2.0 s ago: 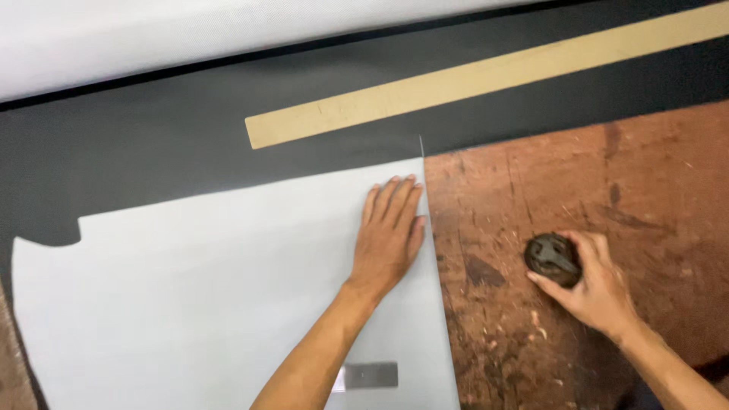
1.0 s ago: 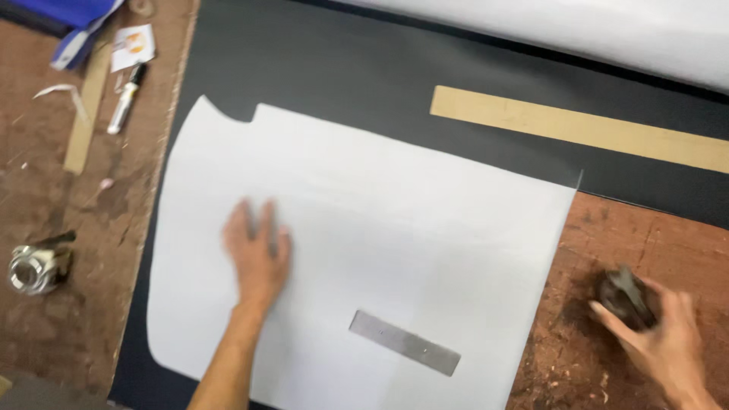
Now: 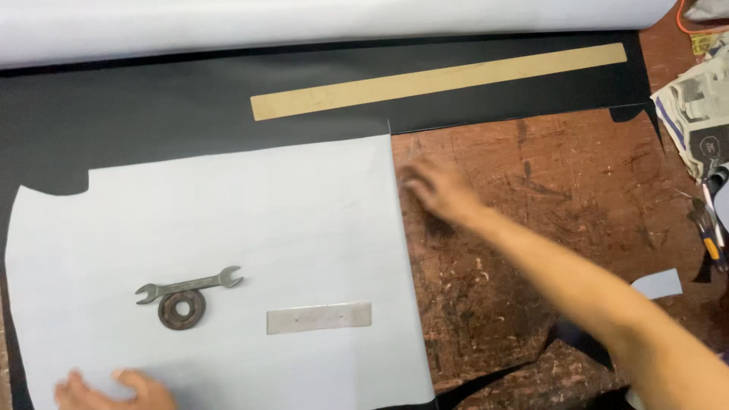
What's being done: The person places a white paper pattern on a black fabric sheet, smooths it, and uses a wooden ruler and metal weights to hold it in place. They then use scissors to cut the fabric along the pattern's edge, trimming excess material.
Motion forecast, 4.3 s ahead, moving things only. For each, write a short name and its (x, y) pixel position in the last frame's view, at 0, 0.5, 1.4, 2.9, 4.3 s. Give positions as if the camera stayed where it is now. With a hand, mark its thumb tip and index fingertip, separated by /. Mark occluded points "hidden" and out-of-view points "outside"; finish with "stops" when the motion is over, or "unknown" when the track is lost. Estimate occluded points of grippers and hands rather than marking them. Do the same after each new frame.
long wooden ruler: (444, 80) (444, 80) (370, 124) (374, 115) (351, 187)
left hand: (133, 355)/(93, 352) (319, 138)/(297, 102) (189, 172)/(150, 144) (191, 170)/(150, 139) (160, 403)/outside
right hand: (411, 189)/(408, 168) (502, 80)/(514, 55) (464, 140)/(470, 111) (469, 138)/(473, 125) (411, 273)/(406, 238)

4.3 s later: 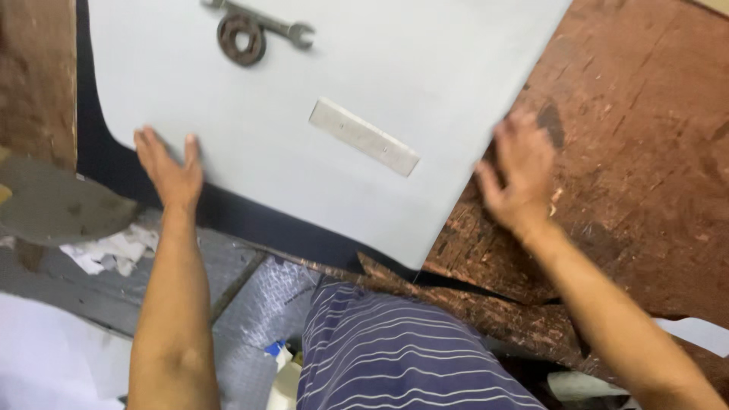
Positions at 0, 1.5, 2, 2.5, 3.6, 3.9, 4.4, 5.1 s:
white pattern sheet: (296, 74) (320, 61) (318, 60) (319, 63) (288, 107) (289, 107) (302, 75) (323, 66)
left hand: (195, 122)/(133, 106) (161, 116)/(126, 126) (158, 123)/(125, 132) (152, 121)/(108, 129) (160, 134)/(102, 131) (159, 135)/(103, 130) (156, 134)/(104, 126) (115, 2)/outside
right hand: (480, 158)/(507, 116) (413, 248)/(417, 201) (416, 249)/(421, 202) (411, 252)/(415, 203) (403, 262)/(405, 200) (402, 265)/(406, 200) (409, 262)/(414, 202) (419, 217)/(426, 184)

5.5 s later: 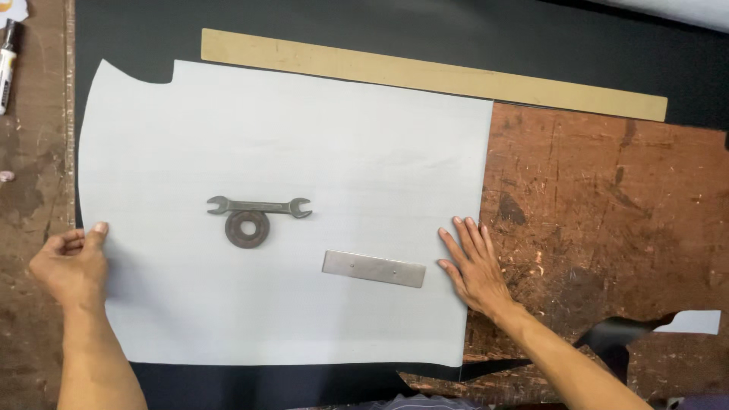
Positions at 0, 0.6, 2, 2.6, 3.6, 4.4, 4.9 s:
long wooden ruler: (439, 76) (439, 76) (428, 87) (436, 95) (407, 98) (457, 100) (448, 75)
white pattern sheet: (290, 216) (287, 221) (310, 214) stops
left hand: (102, 222)/(90, 229) (100, 218)/(87, 223) (255, 93)/(239, 56) (253, 100)/(236, 63) (247, 98)/(226, 66) (245, 96)/(211, 64) (175, 185)/(145, 170)
right hand: (441, 262)/(441, 230) (438, 261)/(438, 227) (527, 121)/(547, 92) (524, 126)/(542, 101) (518, 128)/(537, 103) (524, 127)/(540, 104) (531, 122)/(549, 97)

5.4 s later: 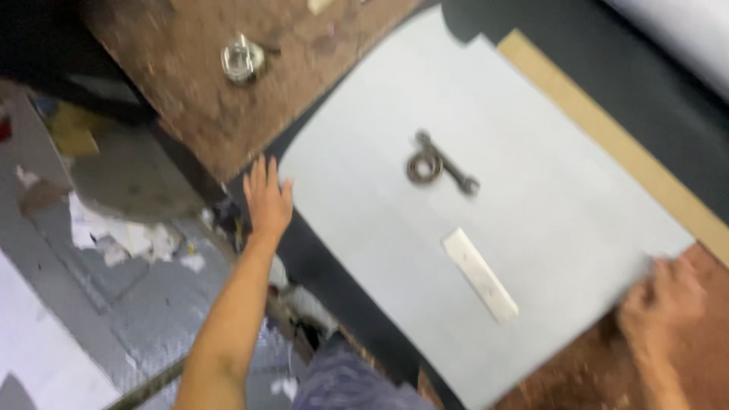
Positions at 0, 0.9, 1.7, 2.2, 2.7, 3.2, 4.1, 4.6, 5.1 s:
left hand: (294, 179)/(275, 156) (457, 401)/(471, 395) (459, 399)/(472, 392) (392, 278)/(395, 266) (341, 128)/(316, 98) (329, 113)/(321, 113) (347, 97)/(335, 98) stops
right hand: (640, 280)/(659, 264) outside outside (488, 345)/(511, 322) (485, 334)/(517, 313) (474, 314)/(502, 292) (479, 301)/(497, 276) (480, 299)/(504, 267) (479, 296)/(499, 268)

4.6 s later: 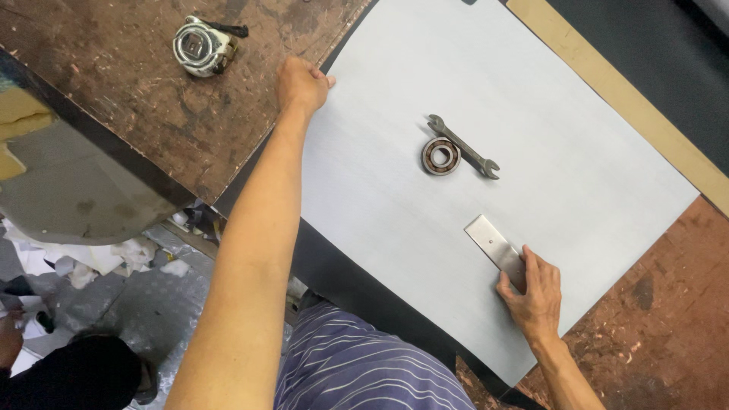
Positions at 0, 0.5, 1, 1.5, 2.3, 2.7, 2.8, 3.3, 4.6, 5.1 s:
round metal ball bearing: (441, 156) (441, 156) (439, 156) (376, 60) (379, 71) (336, 175) (336, 174) (350, 187) stops
open-ended steel wrench: (464, 147) (464, 147) (464, 147) (464, 147) (443, 65) (469, 90) stops
white pattern sheet: (484, 182) (486, 181) (482, 176) (460, 179) stops
left hand: (334, 77)/(322, 84) (334, 75)/(324, 83) (336, 79)/(318, 68) (339, 84)/(325, 71) (397, 96)/(375, 47) (347, 191)/(328, 148) (349, 195)/(332, 153) (495, 364)/(512, 346) (490, 360)/(475, 349) (495, 375)/(483, 355)
right hand: (502, 276)/(526, 244) (502, 274)/(520, 246) (435, 187)/(455, 149) (390, 92)/(402, 51) (454, 94)/(455, 73) (609, 320)/(612, 308) (629, 375)/(634, 367) outside outside outside

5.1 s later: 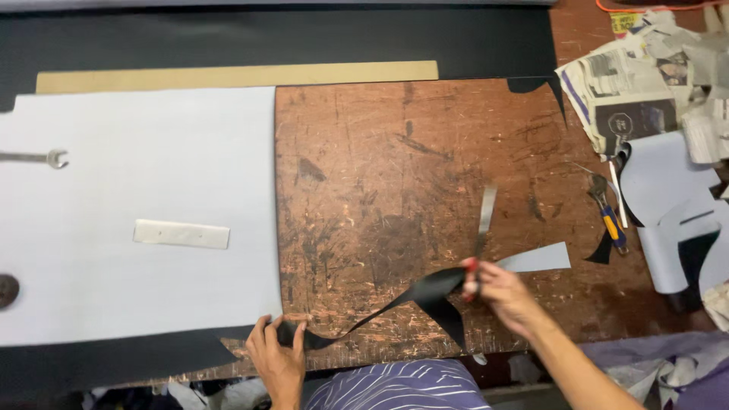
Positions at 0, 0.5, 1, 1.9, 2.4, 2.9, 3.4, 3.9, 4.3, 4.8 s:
red-handled scissors: (478, 248) (338, 310) (341, 300) (346, 280) (342, 276) (341, 287) (334, 314) (329, 319) (332, 320) (321, 324)
left hand: (304, 326)/(280, 320) (311, 325)/(278, 317) (298, 319)/(282, 310) (300, 325)/(283, 308) (300, 326)/(284, 307) (301, 324)/(284, 306) (300, 325)/(278, 307) (300, 324)/(278, 306) (300, 325)/(278, 306) (299, 323)/(256, 304)
right hand: (471, 288)/(465, 269) (380, 324)/(379, 305) (381, 305)/(379, 288) (386, 278)/(383, 269) (381, 276)/(375, 262) (382, 287)/(382, 274) (377, 323)/(376, 307) (371, 328)/(373, 313) (372, 329)/(375, 312) (360, 332)/(363, 316)

